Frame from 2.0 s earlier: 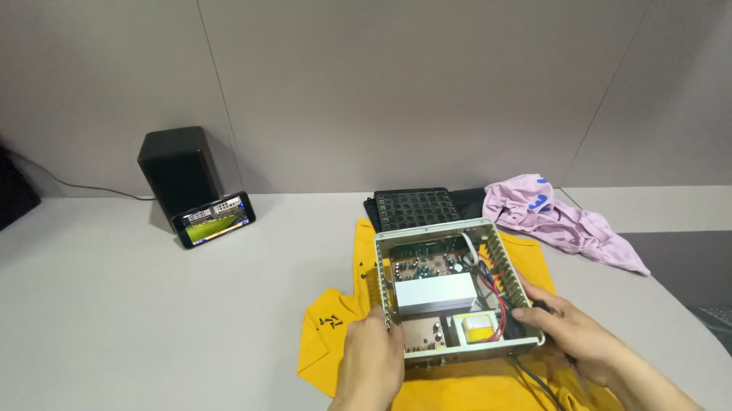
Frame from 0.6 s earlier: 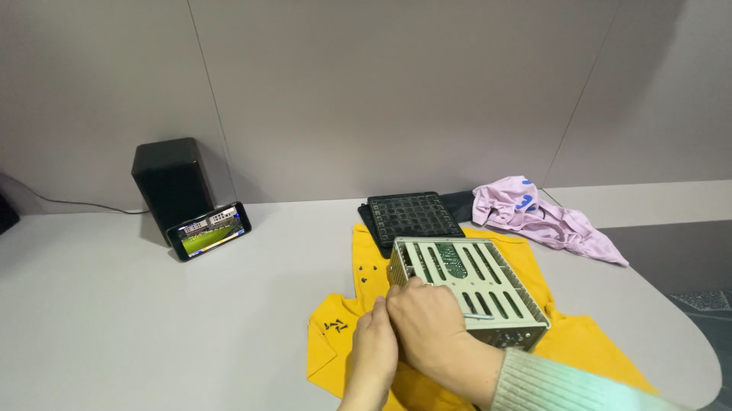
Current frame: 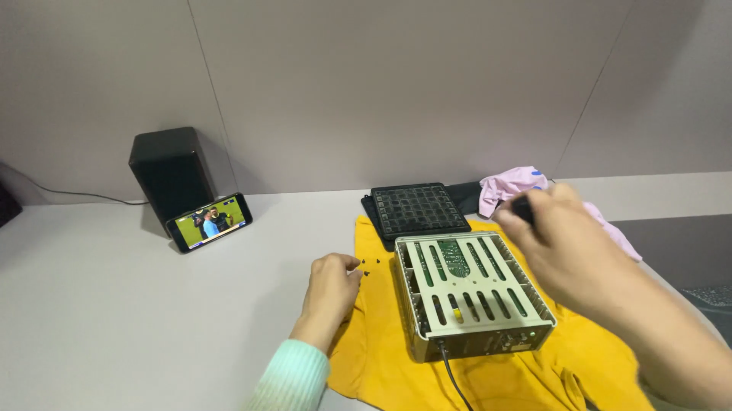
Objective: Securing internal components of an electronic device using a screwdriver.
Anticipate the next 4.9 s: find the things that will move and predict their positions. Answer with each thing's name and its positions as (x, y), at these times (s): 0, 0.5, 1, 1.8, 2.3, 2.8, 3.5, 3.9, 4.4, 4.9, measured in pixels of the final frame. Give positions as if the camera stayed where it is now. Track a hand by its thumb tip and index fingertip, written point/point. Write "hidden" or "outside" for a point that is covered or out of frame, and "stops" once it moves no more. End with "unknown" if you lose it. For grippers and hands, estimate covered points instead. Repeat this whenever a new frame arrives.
black-handled screwdriver: (520, 210) (622, 295) (522, 301) (525, 291) (560, 237) (544, 228) (540, 238) (537, 237) (531, 228) (484, 223)
small black screw: hidden (370, 271) (389, 260) (431, 272) (461, 252) (479, 250) (480, 259) (477, 256) (478, 254) hidden
left hand: (355, 270)/(355, 261) (364, 267)/(366, 269) (379, 261)/(376, 261) (424, 277)/(424, 269) (459, 255)/(464, 245) (476, 257)/(473, 244) (483, 263)/(478, 252) (480, 261)/(472, 248) (479, 257)/(472, 247) (448, 266)/(448, 250)
right hand: (501, 213)/(517, 237) (670, 273)/(643, 277) (551, 325)/(556, 327) (532, 303)/(531, 289) (571, 234)/(568, 229) (563, 211)/(554, 218) (557, 219)/(553, 227) (556, 222)/(555, 225) (536, 213)/(536, 216) (476, 211)/(476, 212)

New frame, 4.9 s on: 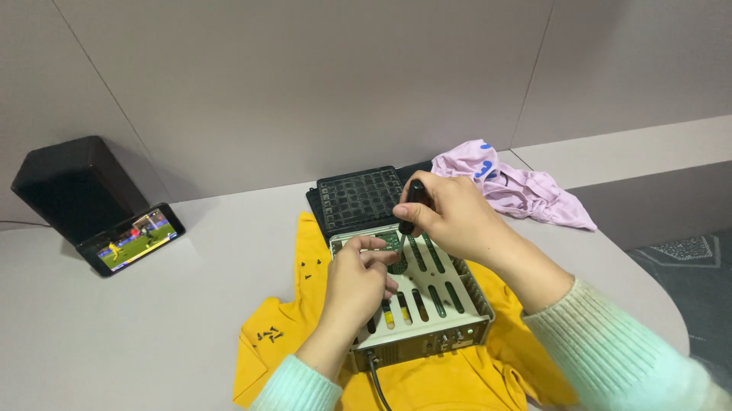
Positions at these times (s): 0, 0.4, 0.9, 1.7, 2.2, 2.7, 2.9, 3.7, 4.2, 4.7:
black-handled screwdriver: (409, 217) (500, 202) (569, 246) (570, 255) (570, 262) (521, 253) (501, 250) (481, 258) (424, 232) (414, 226)
small black screw: hidden hidden hidden hidden hidden (431, 267) (421, 268) (412, 277) hidden hidden
left hand: (379, 267)/(382, 248) (438, 282)/(442, 281) (447, 303)/(452, 303) (436, 271)/(441, 286) (479, 316)/(476, 315) (426, 273)/(424, 257) (418, 278)/(415, 261) (415, 282)/(412, 267) (390, 259)/(385, 243) (374, 267)/(381, 249)
right hand: (398, 205)/(401, 205) (520, 183)/(515, 189) (604, 228)/(584, 236) (612, 238)/(587, 246) (614, 242)/(586, 252) (563, 239)/(539, 237) (537, 237)/(517, 233) (504, 250)/(496, 243) (411, 227)/(413, 215) (401, 218)/(404, 215)

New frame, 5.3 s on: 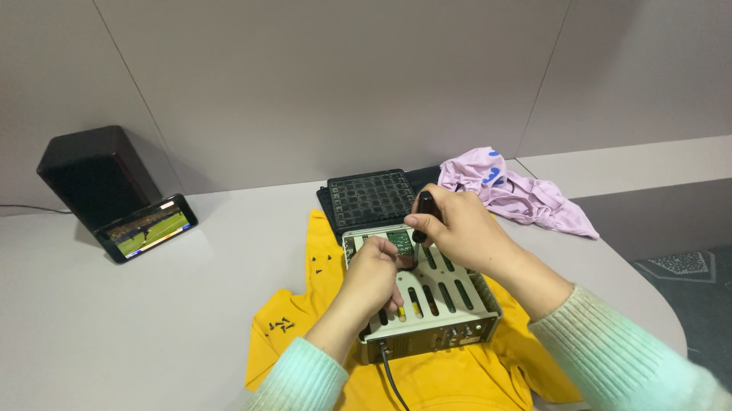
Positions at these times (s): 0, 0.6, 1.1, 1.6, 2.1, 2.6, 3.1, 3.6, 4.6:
black-handled screwdriver: (422, 225) (421, 225) (421, 235) (415, 230) (417, 239) stops
left hand: (387, 266)/(395, 255) (388, 268)/(396, 257) (410, 273)/(411, 262) (409, 255)/(409, 251) (416, 257)/(417, 259) (413, 257)/(417, 258) (416, 259)/(412, 253) (404, 263)/(418, 255) (390, 263)/(412, 244)
right hand: (409, 216)/(414, 218) (409, 220)/(412, 220) (419, 225)/(417, 220) (413, 225)/(406, 212) (421, 224)/(413, 234) (435, 221)/(415, 238) (428, 221)/(417, 233) (410, 217)/(425, 227) (418, 222)/(414, 228)

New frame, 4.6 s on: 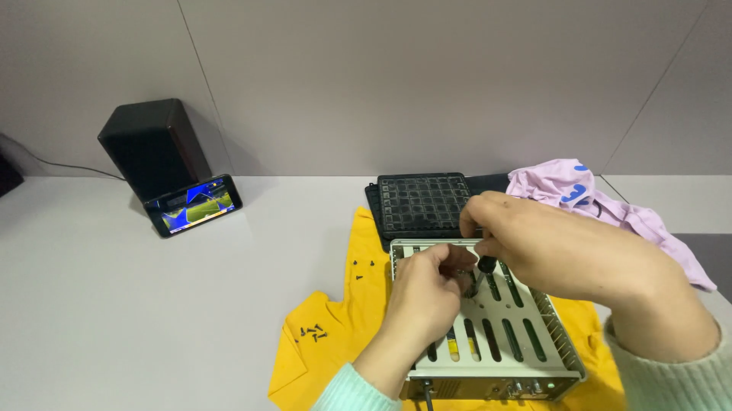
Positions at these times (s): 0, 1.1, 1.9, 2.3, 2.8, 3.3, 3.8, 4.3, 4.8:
left hand: (445, 285)/(473, 266) (464, 283)/(479, 280) (433, 272)/(465, 263) (435, 276)/(469, 267) (430, 281)/(466, 266) (428, 286)/(467, 267) (438, 281)/(472, 279) (468, 289)/(470, 270) (478, 279)/(479, 276)
right hand: (487, 243)/(480, 249) (507, 240)/(480, 257) (476, 243)/(491, 251) (491, 268)/(473, 250) (473, 257)/(477, 255) (506, 259)/(467, 264) (483, 232)/(492, 250) (490, 258)/(475, 262) (515, 241)/(490, 258)

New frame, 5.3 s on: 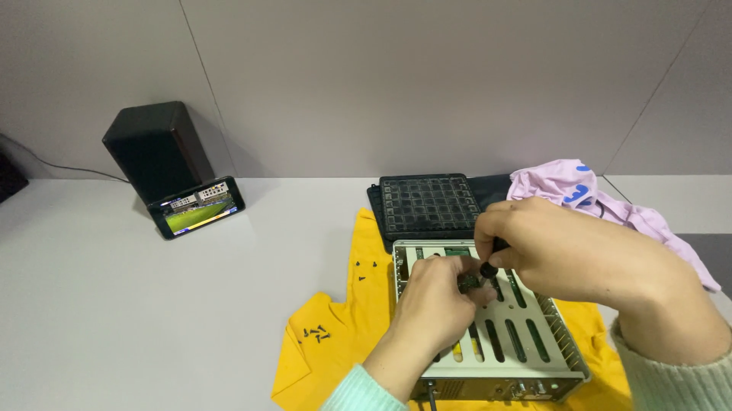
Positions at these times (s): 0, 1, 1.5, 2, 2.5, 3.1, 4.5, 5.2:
black-handled screwdriver: (491, 266) (567, 260) (518, 317) (505, 319) (496, 324) (482, 280) (475, 280) (472, 281)
small black screw: hidden (401, 219) (461, 251) (462, 260) (467, 261) hidden hidden hidden
left hand: (489, 291)/(481, 269) (395, 224)/(399, 213) (460, 252)/(467, 251) (463, 256)/(471, 259) (468, 255)/(474, 262) (445, 245)/(443, 231) (441, 248)/(442, 233) (440, 249)/(441, 235)
right hand: (514, 252)/(493, 267) (594, 254)/(565, 257) (529, 338)/(518, 311) (509, 352)/(518, 314) (491, 344)/(504, 341) (486, 289)/(502, 297) (472, 307)/(498, 267) (475, 299)/(490, 278)

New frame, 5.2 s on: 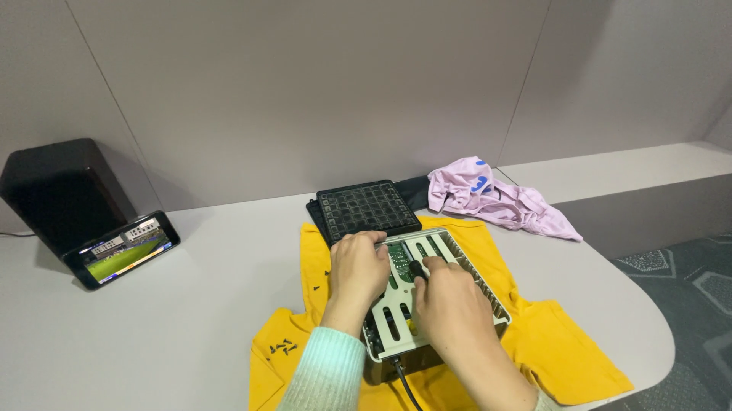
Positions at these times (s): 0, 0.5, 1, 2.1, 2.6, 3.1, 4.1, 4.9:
right hand: (420, 281)/(429, 262) (426, 284)/(430, 273) (418, 284)/(433, 275) (429, 277)/(428, 286) (416, 285)/(432, 269) (423, 282)/(430, 264) (424, 274)/(428, 274) (426, 272)/(427, 287)

